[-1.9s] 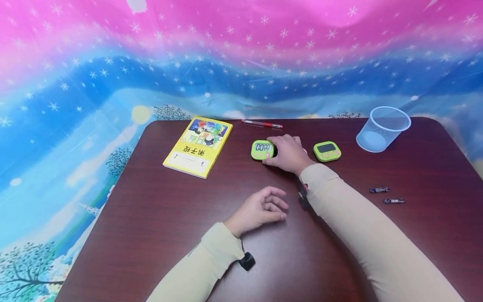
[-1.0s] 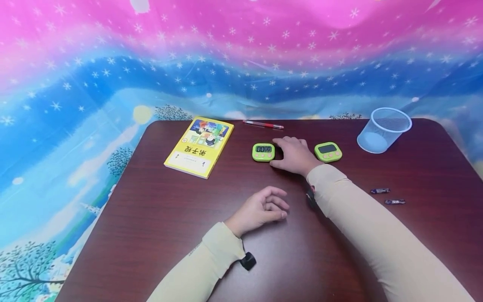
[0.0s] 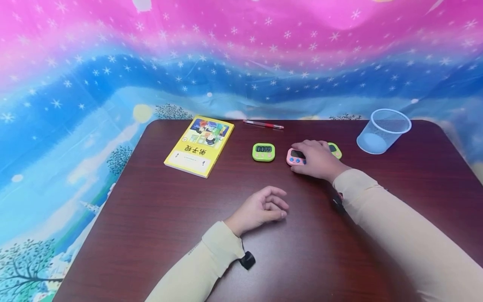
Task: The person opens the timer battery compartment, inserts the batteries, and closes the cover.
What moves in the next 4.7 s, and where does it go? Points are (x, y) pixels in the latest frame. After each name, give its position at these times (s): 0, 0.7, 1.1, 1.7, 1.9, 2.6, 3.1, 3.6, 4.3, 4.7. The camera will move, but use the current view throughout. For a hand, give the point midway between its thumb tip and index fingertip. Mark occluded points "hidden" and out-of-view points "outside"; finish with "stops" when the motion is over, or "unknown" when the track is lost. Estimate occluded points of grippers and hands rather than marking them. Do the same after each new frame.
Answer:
pink digital timer: (297, 157) (297, 171) (298, 182) (294, 196) (294, 198) (289, 195) (289, 195) (290, 193) (289, 197) (290, 199)
left hand: (289, 206) (289, 205) (287, 194) (290, 197) (290, 199) (283, 192) (283, 192) (286, 195) (288, 199) (290, 200)
right hand: (294, 156) (293, 169) (292, 182) (291, 192) (291, 196) (290, 197) (290, 198) (291, 196) (291, 197) (292, 191)

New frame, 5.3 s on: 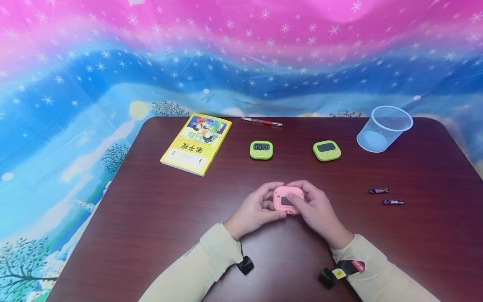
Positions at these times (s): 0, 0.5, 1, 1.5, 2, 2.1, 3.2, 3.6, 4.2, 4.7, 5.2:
right hand: (290, 192) (289, 192) (289, 192) (290, 190) (288, 189) (287, 189) (291, 193) (291, 191) (296, 188) (297, 192) (299, 196)

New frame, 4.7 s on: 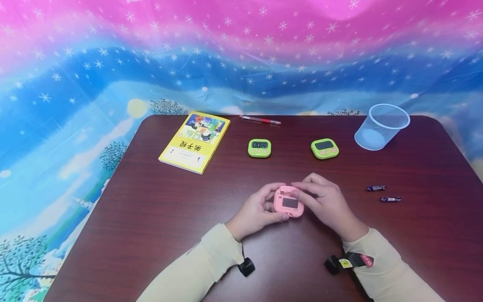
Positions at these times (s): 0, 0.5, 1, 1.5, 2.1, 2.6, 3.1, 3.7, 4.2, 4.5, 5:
pink battery cover: (290, 189) (291, 191) (291, 191) (293, 188) (303, 184) (309, 193) stops
right hand: (295, 190) (297, 194) (297, 194) (299, 192) (309, 189) (312, 195) (312, 195) (339, 188) (368, 188) (381, 190) (388, 193)

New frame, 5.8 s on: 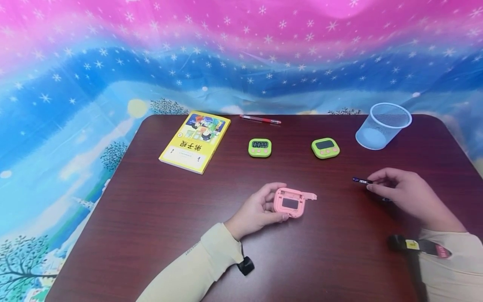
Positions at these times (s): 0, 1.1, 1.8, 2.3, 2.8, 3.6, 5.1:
pink digital timer: (289, 203) (289, 203) (293, 208) (295, 210) (295, 210) (298, 217) (299, 215)
pink battery cover: (311, 196) (311, 196) (311, 196) (311, 196) (311, 196) (311, 196) (302, 191)
dark AAA battery: (361, 181) (350, 182) (315, 195) (303, 201) (298, 201) (297, 207) (301, 207)
left hand: (289, 203) (290, 203) (294, 207) (296, 210) (297, 211) (301, 218) (300, 216)
right hand: (372, 185) (348, 180) (318, 198) (307, 205) (303, 204) (304, 211) (315, 197)

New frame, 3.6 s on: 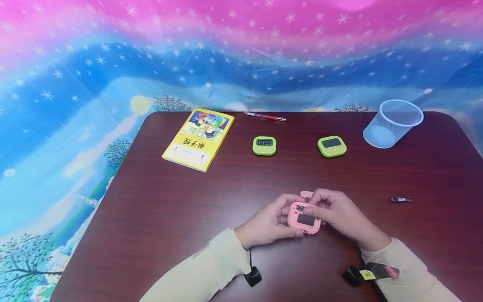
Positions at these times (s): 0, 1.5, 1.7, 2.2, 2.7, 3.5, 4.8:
pink battery cover: (306, 194) (311, 195) (311, 194) (314, 196) (316, 197) (313, 195) (305, 203)
left hand: (307, 219) (306, 217) (306, 217) (306, 217) (307, 217) (306, 216) (302, 209)
right hand: (310, 211) (322, 197) (322, 198) (319, 196) (321, 199) (321, 196) (309, 204)

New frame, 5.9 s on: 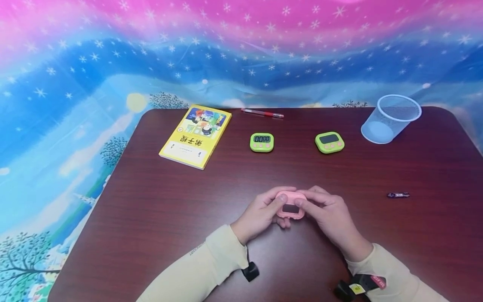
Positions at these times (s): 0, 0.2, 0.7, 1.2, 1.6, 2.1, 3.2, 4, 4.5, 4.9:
left hand: (295, 193) (294, 193) (293, 190) (293, 190) (293, 191) (291, 189) (300, 211) (293, 199) stops

